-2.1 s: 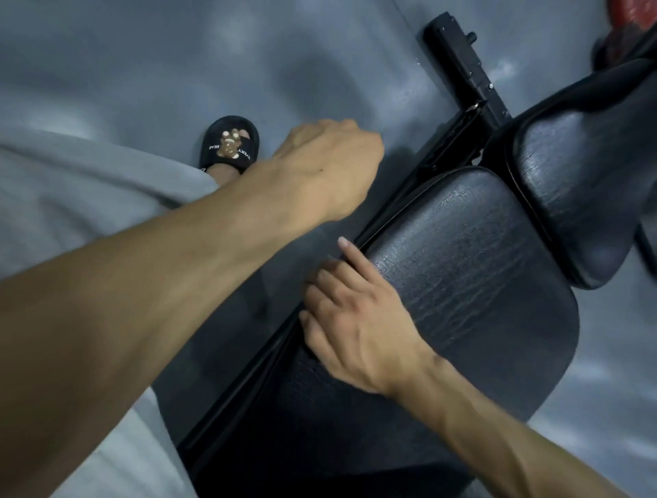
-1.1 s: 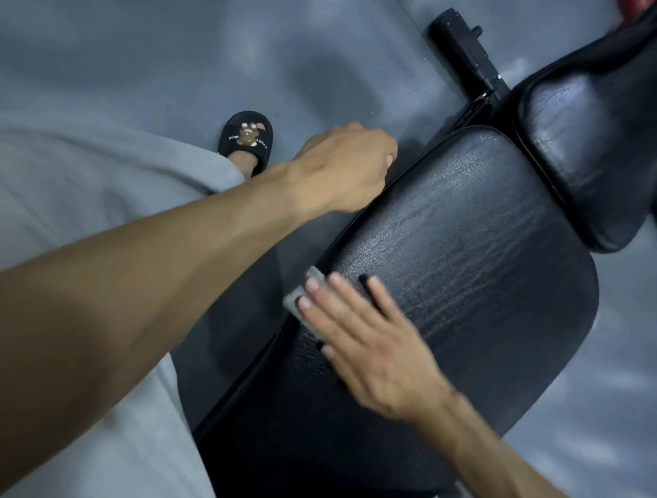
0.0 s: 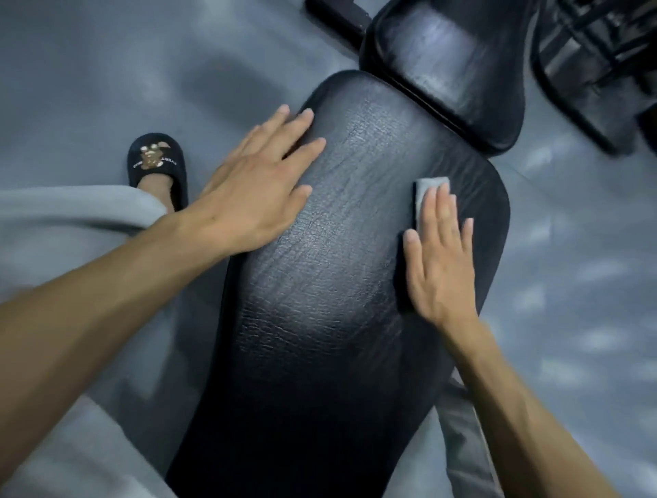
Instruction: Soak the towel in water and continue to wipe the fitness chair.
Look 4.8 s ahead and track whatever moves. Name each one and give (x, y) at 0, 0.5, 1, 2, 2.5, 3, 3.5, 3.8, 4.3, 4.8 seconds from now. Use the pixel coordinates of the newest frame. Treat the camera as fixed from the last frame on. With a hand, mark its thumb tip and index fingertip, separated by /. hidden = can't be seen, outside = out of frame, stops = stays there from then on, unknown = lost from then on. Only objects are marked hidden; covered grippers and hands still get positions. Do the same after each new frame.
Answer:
small grey towel: (430, 197) (451, 241) (407, 327) (401, 317) (353, 271) (297, 282) (235, 294) (363, 330) (417, 390) (421, 398)
left hand: (306, 183)/(319, 133) (360, 224)/(362, 174) (361, 221)/(369, 171) (281, 339)/(309, 293) (176, 352)/(186, 332) (148, 316)/(186, 315) (155, 312)/(197, 312) (217, 345)/(232, 310) (327, 426)/(347, 382) (332, 434)/(357, 381)
right hand: (410, 230)/(432, 191) (415, 277)/(448, 243) (377, 381)/(404, 336) (371, 363)/(403, 317) (331, 320)/(351, 266) (221, 329)/(224, 299) (257, 345)/(242, 296) (368, 381)/(372, 331) (389, 435)/(417, 392) (380, 433)/(421, 399)

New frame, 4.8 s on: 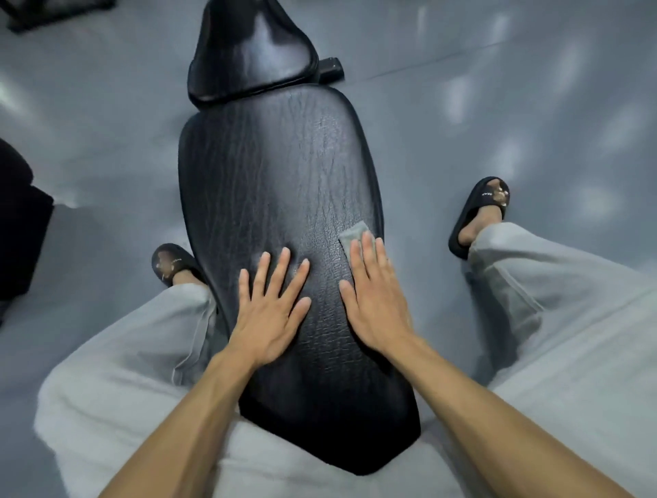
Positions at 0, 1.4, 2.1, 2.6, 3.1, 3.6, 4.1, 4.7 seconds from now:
small grey towel: (355, 240) (292, 116) (270, 33) outside (241, 3) outside (239, 2) (239, 4)
left hand: (304, 298)/(302, 260) (264, 145)/(265, 121) (231, 28)/(226, 20) (235, 39)/(229, 25) (235, 45)/(227, 29) (235, 44)/(227, 29) (236, 46)/(228, 30) (238, 58)/(227, 29)
right hand: (346, 281)/(359, 243) (288, 146)/(293, 116) (264, 58)/(273, 36) (242, 9)/outside (254, 18)/(245, 3) (251, 9)/outside (246, 18)/(241, 2) (244, 19)/(240, 5)

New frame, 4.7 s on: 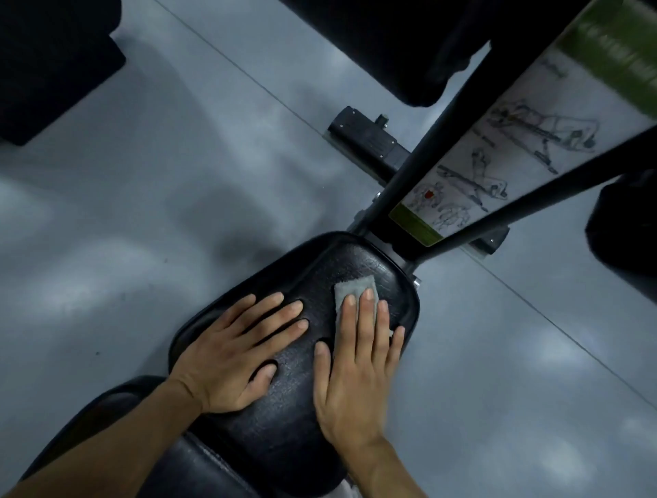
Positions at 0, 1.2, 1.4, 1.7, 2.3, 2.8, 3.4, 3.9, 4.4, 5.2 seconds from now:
small grey towel: (355, 296) hidden hidden (353, 229) (349, 232) (333, 243) (248, 300) (241, 284) (327, 253) (284, 473)
left hand: (268, 362)/(300, 315) (283, 362)/(298, 313) (283, 361)/(297, 313) (283, 362)/(298, 312) (285, 363)/(298, 311) (279, 390)/(284, 340) (244, 454)/(249, 399) (220, 476)/(218, 418) (226, 476)/(221, 416) (223, 476)/(234, 435)
right hand: (323, 341)/(353, 299) (393, 245)/(377, 235) (401, 257)/(393, 246) (379, 235)/(364, 227) (372, 251)/(360, 230) (327, 294)/(333, 243) (282, 341)/(266, 301) (267, 314)/(243, 280) (341, 305)/(334, 261) outside/(279, 497)

